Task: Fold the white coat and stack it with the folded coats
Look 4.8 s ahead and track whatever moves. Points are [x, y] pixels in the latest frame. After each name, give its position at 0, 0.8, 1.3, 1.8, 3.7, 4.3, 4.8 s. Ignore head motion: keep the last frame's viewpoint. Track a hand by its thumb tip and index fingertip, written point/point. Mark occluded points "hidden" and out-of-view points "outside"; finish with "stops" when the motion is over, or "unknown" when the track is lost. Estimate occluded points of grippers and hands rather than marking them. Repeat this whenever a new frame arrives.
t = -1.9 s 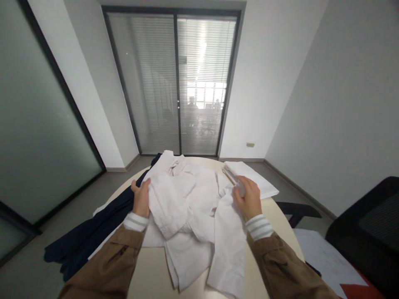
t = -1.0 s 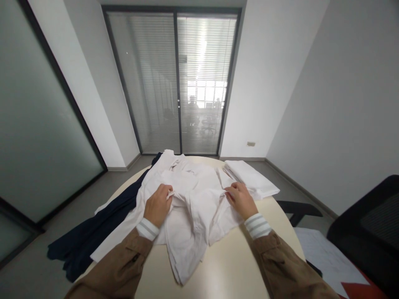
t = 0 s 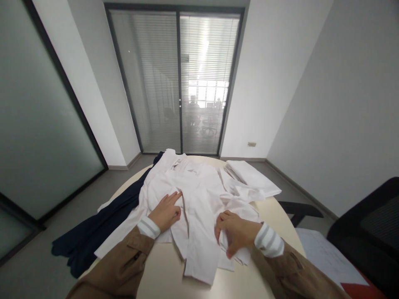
white coat: [202, 216] [206, 225] [206, 229] [206, 228] [207, 231] [202, 233] [202, 230]
left hand: [178, 217]/[177, 219] [176, 230]/[182, 231] [191, 267]/[198, 254] [177, 212]/[179, 199] [171, 182]/[171, 179] [166, 189]/[170, 185] [176, 188]/[172, 184]
right hand: [229, 260]/[219, 240] [232, 244]/[225, 220] [226, 227]/[223, 215] [245, 280]/[217, 220] [280, 177]/[274, 176] [212, 274]/[199, 219] [220, 188]/[219, 189]

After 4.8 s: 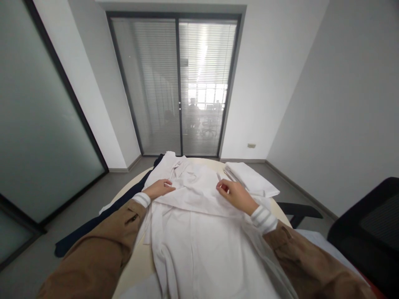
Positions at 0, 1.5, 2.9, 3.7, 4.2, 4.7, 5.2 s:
white coat: [201, 231] [194, 224] [195, 228] [183, 212] [178, 205] [182, 209] [190, 216]
left hand: [176, 190]/[172, 186] [165, 186]/[164, 177] [154, 179]/[159, 175] [151, 183]/[158, 178] [150, 179]/[156, 177] [150, 178]/[155, 177] [149, 181]/[155, 180]
right hand: [218, 190]/[218, 191] [207, 190]/[207, 180] [223, 221]/[225, 217] [180, 169]/[183, 171] [175, 153]/[174, 154] [180, 168]/[183, 167] [195, 190]/[199, 190]

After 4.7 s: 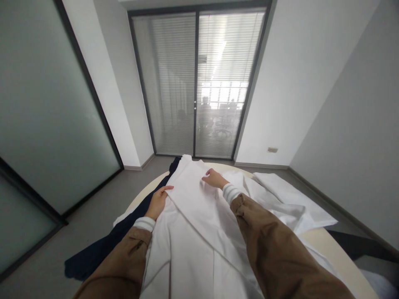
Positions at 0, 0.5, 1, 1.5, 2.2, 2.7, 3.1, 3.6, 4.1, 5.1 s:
white coat: [204, 233] [216, 245] [222, 257] [228, 269] [243, 288] [231, 268] [234, 266] [233, 267] [225, 269] [233, 283]
left hand: [168, 190]/[173, 187] [167, 193]/[173, 192] [167, 196]/[173, 192] [166, 211]/[170, 195] outside/[277, 283] [232, 232]/[245, 238] [226, 233]/[240, 239] [206, 232]/[206, 229] [173, 251]/[171, 240] [175, 258]/[171, 243]
right hand: [202, 179]/[204, 177] [221, 211]/[227, 210] [263, 249]/[255, 234] [285, 259]/[292, 263] [317, 216]/[330, 229] [244, 238]/[238, 232] [258, 235]/[250, 220] [264, 236]/[260, 234] [250, 244]/[246, 223] outside/[225, 282]

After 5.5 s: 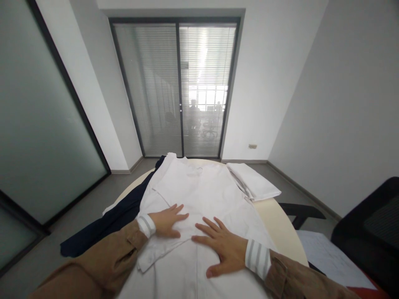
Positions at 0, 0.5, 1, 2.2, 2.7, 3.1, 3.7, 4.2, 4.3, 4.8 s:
white coat: [198, 231] [199, 228] [200, 220] [198, 208] stops
left hand: [181, 234]/[187, 212] [189, 215]/[193, 203] [193, 183]/[193, 176] [195, 182]/[196, 177] [194, 181]/[194, 175] [195, 182]/[196, 175] [195, 182]/[198, 175] [191, 173]/[185, 166] stops
right hand: [209, 277]/[193, 237] [220, 210]/[220, 198] [210, 189]/[210, 180] [207, 163]/[209, 164] [208, 163]/[209, 159] [207, 172]/[207, 166] [204, 164]/[201, 163] [202, 171]/[199, 171] [203, 175]/[197, 173] [210, 169]/[207, 169]

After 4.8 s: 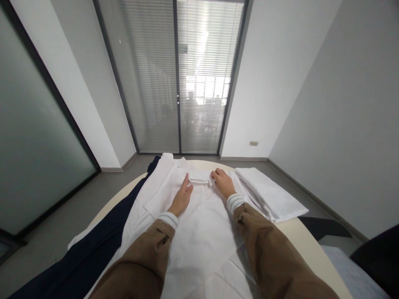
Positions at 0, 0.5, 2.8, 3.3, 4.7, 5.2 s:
white coat: [202, 238] [202, 240] [202, 243] [201, 244] [212, 258] [216, 260]
left hand: [192, 185]/[187, 174] [193, 188]/[193, 179] [169, 172]/[167, 170] [170, 182]/[166, 178] [184, 235]/[179, 228] [207, 225]/[204, 219]
right hand: [216, 178]/[212, 178] [218, 181]/[215, 176] [195, 193]/[196, 183] [191, 198]/[194, 186] [208, 191]/[215, 178] [203, 193]/[212, 180]

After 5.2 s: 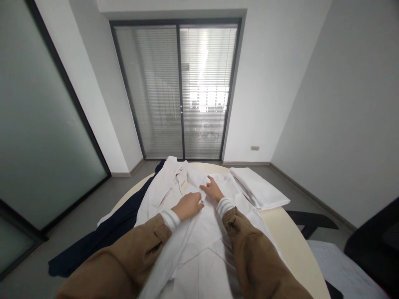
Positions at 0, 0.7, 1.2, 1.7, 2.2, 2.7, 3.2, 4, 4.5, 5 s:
white coat: [209, 234] [210, 235] [212, 244] [211, 253] [211, 250] [209, 247] [206, 239] [206, 226] stops
left hand: [202, 206]/[200, 203] [205, 221]/[215, 219] [206, 232]/[210, 235] [197, 222]/[201, 223] [184, 216]/[186, 207] [179, 213]/[179, 208] [179, 212]/[177, 201] [182, 222]/[198, 216] [186, 224]/[199, 220] [192, 230]/[200, 221]
right hand: [201, 186]/[208, 176] [200, 191]/[207, 182] [203, 201]/[209, 191] [203, 220]/[207, 199] [197, 227]/[208, 202] [197, 202]/[204, 198] [190, 190]/[190, 187] [188, 175]/[191, 169] [188, 176]/[191, 177] [191, 180]/[193, 175]

